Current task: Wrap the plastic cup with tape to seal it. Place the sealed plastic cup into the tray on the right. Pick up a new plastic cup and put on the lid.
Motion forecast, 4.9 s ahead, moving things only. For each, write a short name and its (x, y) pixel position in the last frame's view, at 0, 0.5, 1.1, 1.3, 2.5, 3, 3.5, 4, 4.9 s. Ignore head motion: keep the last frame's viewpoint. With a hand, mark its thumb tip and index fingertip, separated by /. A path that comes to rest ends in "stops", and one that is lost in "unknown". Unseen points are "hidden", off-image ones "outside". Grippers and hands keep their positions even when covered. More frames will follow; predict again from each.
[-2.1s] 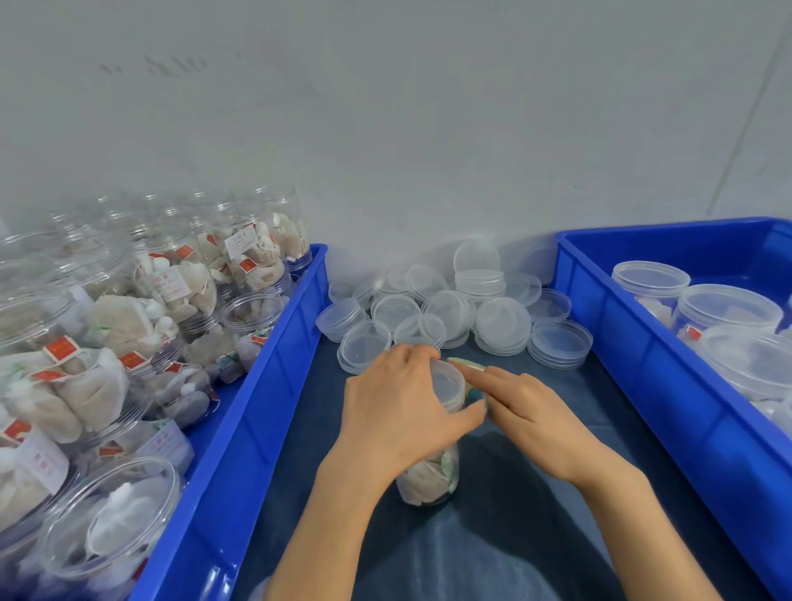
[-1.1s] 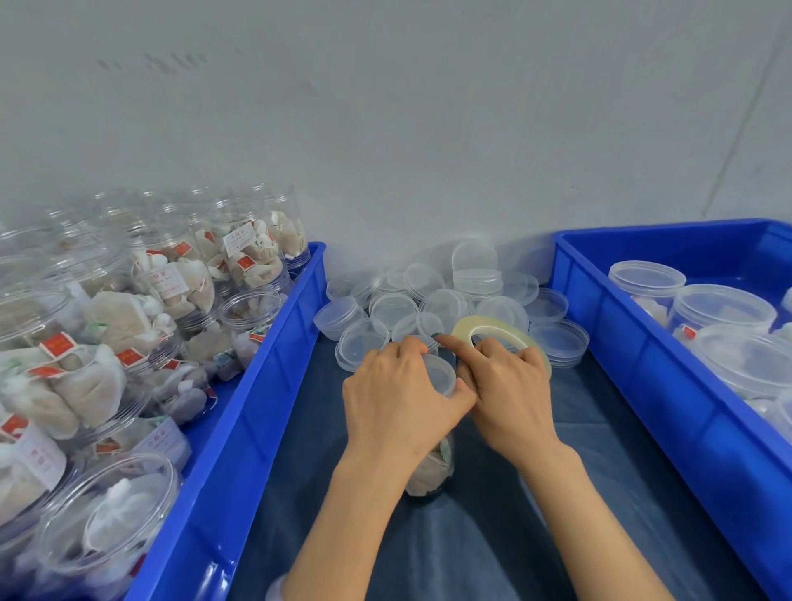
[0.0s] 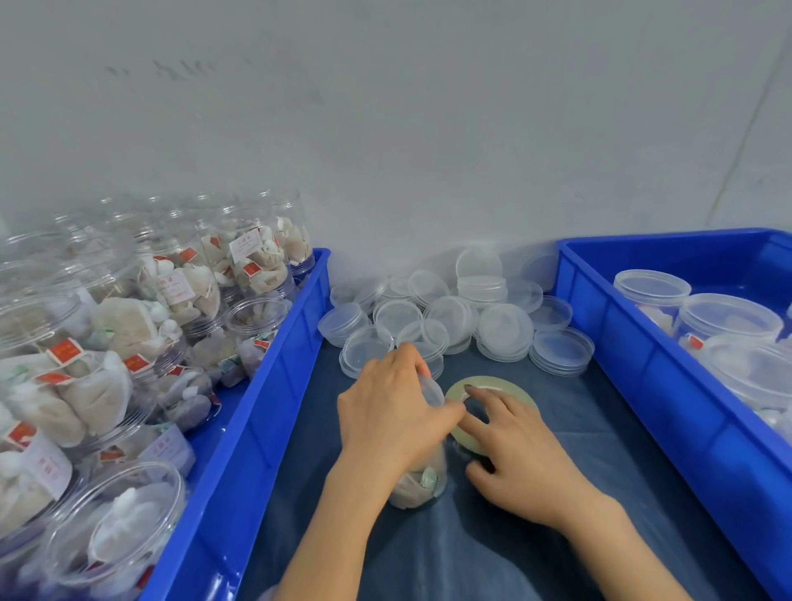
clear plastic cup of tea bags: (420, 456) (448, 385) (636, 223) (618, 239) (624, 271) stops
roll of clear yellowish tape: (491, 414) (491, 416) (491, 418) (491, 418) (491, 418) (491, 418) (491, 418) (492, 411) (508, 378)
clear plastic cup of tea bags: (116, 538) (116, 538) (116, 538) (116, 538) (116, 538) (270, 468) (362, 427) (415, 403) (408, 396)
left hand: (459, 392)/(426, 375) (418, 370)/(414, 336) (442, 447)/(459, 436) (444, 445)/(457, 439) unknown
right hand: (468, 471)/(439, 409) (409, 396)/(454, 320) (604, 215)/(670, 180) (592, 239)/(654, 208) unknown

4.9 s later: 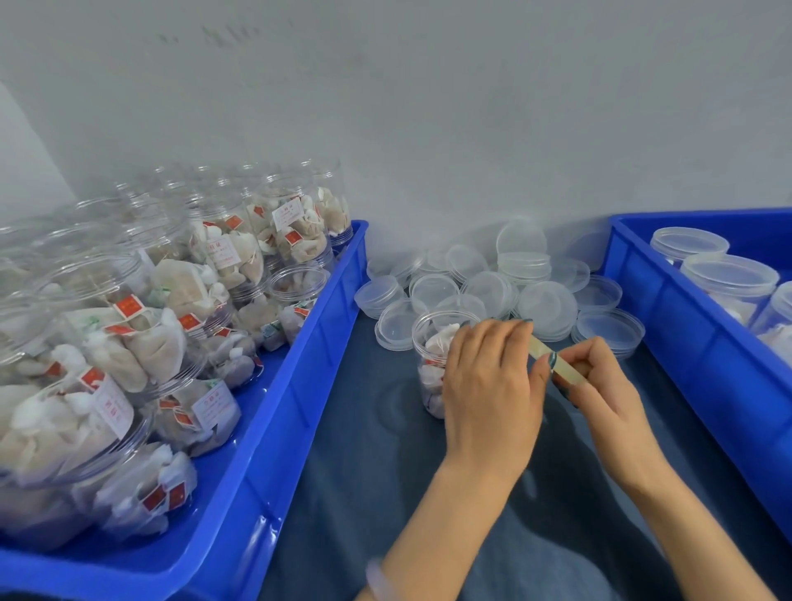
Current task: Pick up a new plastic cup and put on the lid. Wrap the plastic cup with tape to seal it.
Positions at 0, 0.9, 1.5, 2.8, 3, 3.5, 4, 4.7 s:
roll of clear yellowish tape: (548, 357) (585, 347) (567, 333) (524, 339) (535, 351) (535, 355) (517, 401) (560, 386)
clear plastic cup of tea bags: (439, 364) (439, 364) (439, 364) (456, 359) (441, 367) (443, 370) (431, 355) (440, 371)
left hand: (541, 352)/(528, 323) (461, 356)/(471, 363) (392, 369)/(403, 372) (492, 357)/(441, 304) (478, 352)/(425, 305) (483, 362)/(424, 300) (470, 368)/(411, 313) (416, 339)/(379, 306)
right hand: (560, 381)/(554, 373) (552, 366)/(586, 395) (523, 345)/(562, 362) (528, 341)/(530, 360) (526, 342)/(532, 362) (519, 339)/(536, 368) (504, 414)/(533, 433) (450, 412)/(472, 350)

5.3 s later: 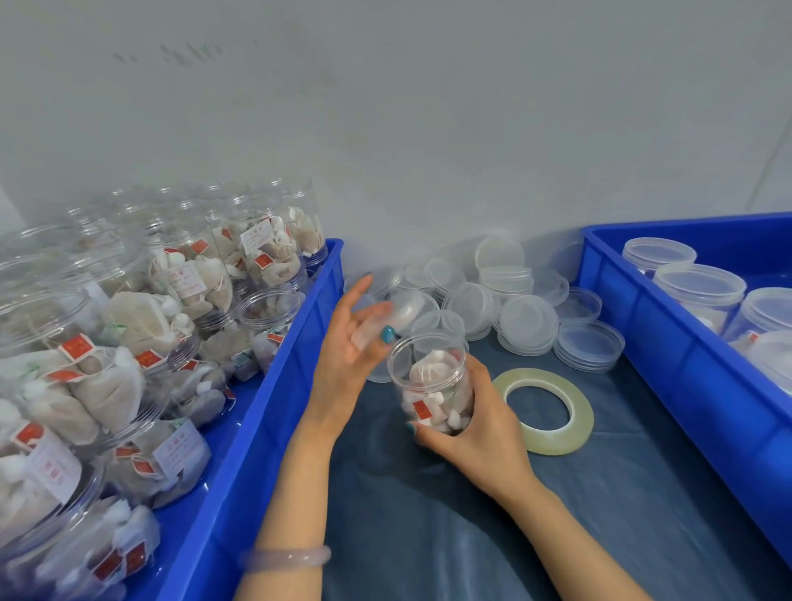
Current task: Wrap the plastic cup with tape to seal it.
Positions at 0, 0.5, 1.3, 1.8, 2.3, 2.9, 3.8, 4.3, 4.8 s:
roll of clear yellowish tape: (541, 410) (541, 410) (541, 410) (541, 410) (541, 410) (532, 408) (555, 354) (547, 356) (540, 356)
clear plastic cup of tea bags: (434, 387) (477, 373) (449, 392) (457, 423) (451, 421) (452, 407) (464, 412) stops
translucent round plastic lid: (389, 318) (422, 349) (416, 344) (424, 356) (420, 354) (440, 358) (442, 362) stops
left hand: (398, 335)/(370, 284) (447, 384)/(410, 290) (447, 348)/(448, 319) (443, 349)/(457, 335) (447, 346)/(455, 333) (483, 394)/(470, 338) (513, 313)/(503, 299) (434, 382)/(426, 376) (403, 406)/(392, 410)
right hand: (416, 424)/(452, 348) (454, 411)/(481, 331) (423, 429)/(446, 350) (454, 415)/(430, 399) (445, 411)/(423, 398) (489, 413)/(524, 399) (588, 331)/(561, 370) (511, 371)/(534, 352) (481, 382)/(519, 366)

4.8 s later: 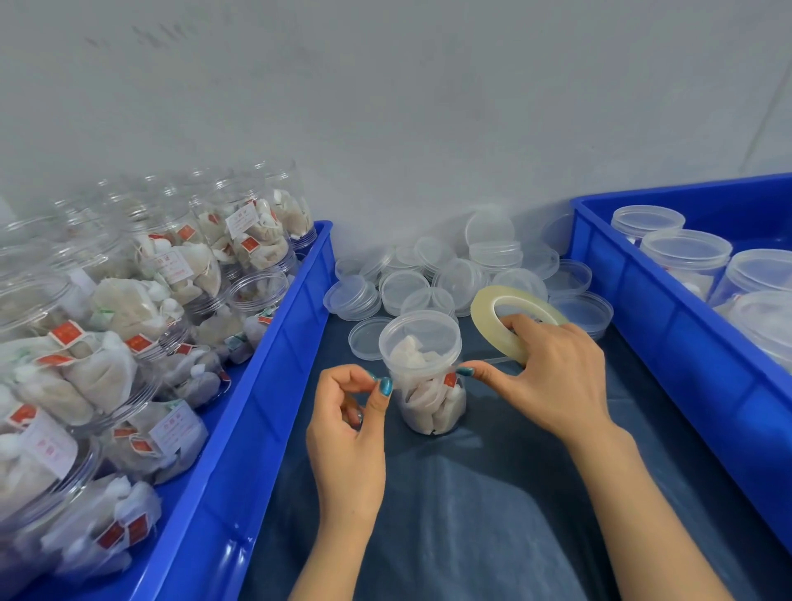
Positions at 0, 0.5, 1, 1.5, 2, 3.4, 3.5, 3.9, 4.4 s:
roll of clear yellowish tape: (519, 325) (499, 330) (490, 332) (500, 329) (497, 340) (499, 350) stops
clear plastic cup of tea bags: (426, 375) (425, 375) (427, 373) (409, 376) (412, 384) (408, 386) (412, 387) (428, 401) (427, 395)
translucent round plastic lid: (420, 340) (422, 339) (426, 337) (416, 324) (426, 331) (421, 333) (427, 333) (442, 339) (428, 346)
left hand: (385, 379)/(374, 383) (393, 351)/(388, 323) (435, 378)/(415, 322) (429, 365)/(410, 331) (419, 353)/(414, 329) (442, 374)/(414, 338) (442, 375)/(419, 340) (451, 385)/(438, 343) (462, 371)/(414, 325)
right hand: (460, 352)/(503, 337) (457, 353)/(490, 324) (457, 358)/(487, 335) (467, 333)/(474, 323) (481, 328)/(480, 330) (470, 342)/(450, 329) (474, 341)/(454, 326) (468, 352)/(450, 330) (469, 348)/(452, 320)

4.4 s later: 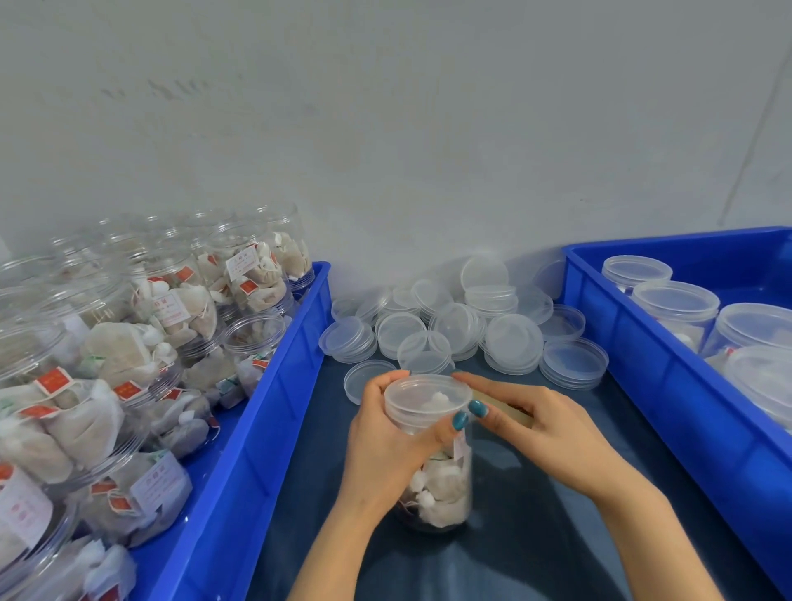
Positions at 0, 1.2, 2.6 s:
roll of clear yellowish tape: (501, 409) (466, 404) (482, 422)
clear plastic cup of tea bags: (432, 459) (409, 466) (422, 465)
translucent round plastic lid: (428, 398) (406, 411) (413, 415)
left hand: (465, 427)/(413, 374) (466, 450)/(423, 363) (478, 456)/(421, 369)
right hand: (471, 403)/(453, 372) (439, 426)/(419, 378) (461, 455)/(436, 412)

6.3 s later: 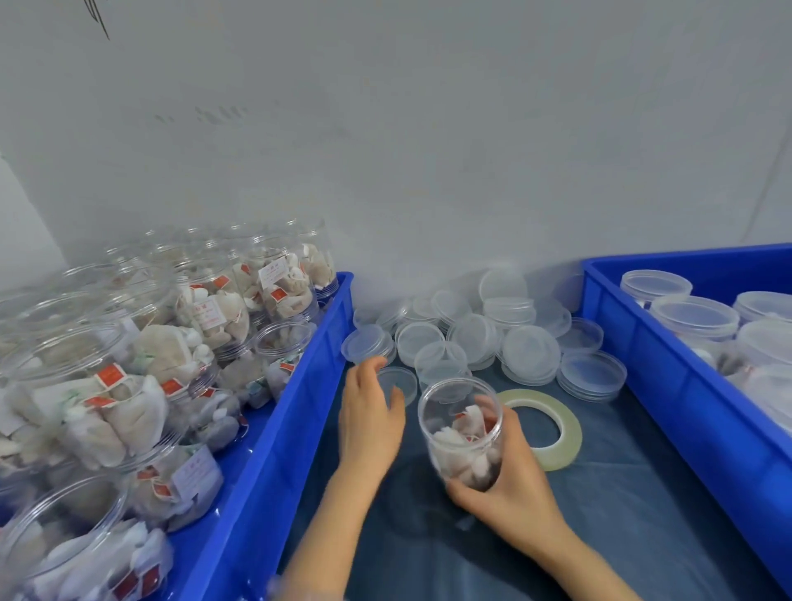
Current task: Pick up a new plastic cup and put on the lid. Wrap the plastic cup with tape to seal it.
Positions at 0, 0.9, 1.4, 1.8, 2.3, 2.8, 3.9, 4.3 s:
roll of clear yellowish tape: (533, 429) (533, 429) (533, 429) (533, 429) (533, 429) (533, 429) (528, 427) (523, 400)
clear plastic cup of tea bags: (463, 434) (466, 437) (473, 439) (460, 433) (468, 442) (483, 433) (446, 430) (426, 405)
translucent round plastic lid: (396, 385) (414, 390) (468, 397) (443, 380) (444, 374) (448, 396) (439, 378) (418, 384)
left hand: (404, 386)/(387, 358) (452, 443)/(449, 318) (505, 400)/(473, 365) (475, 376)/(438, 370) (483, 381)/(475, 372) (473, 363)/(485, 376) (482, 408)/(474, 369) (502, 408)/(488, 371)
right hand: (446, 486)/(470, 402) (447, 486)/(471, 406) (434, 481)/(465, 417) (429, 473)/(466, 384) (440, 470)/(472, 385) (475, 460)/(481, 384) (517, 461)/(524, 440) (551, 409)/(546, 416)

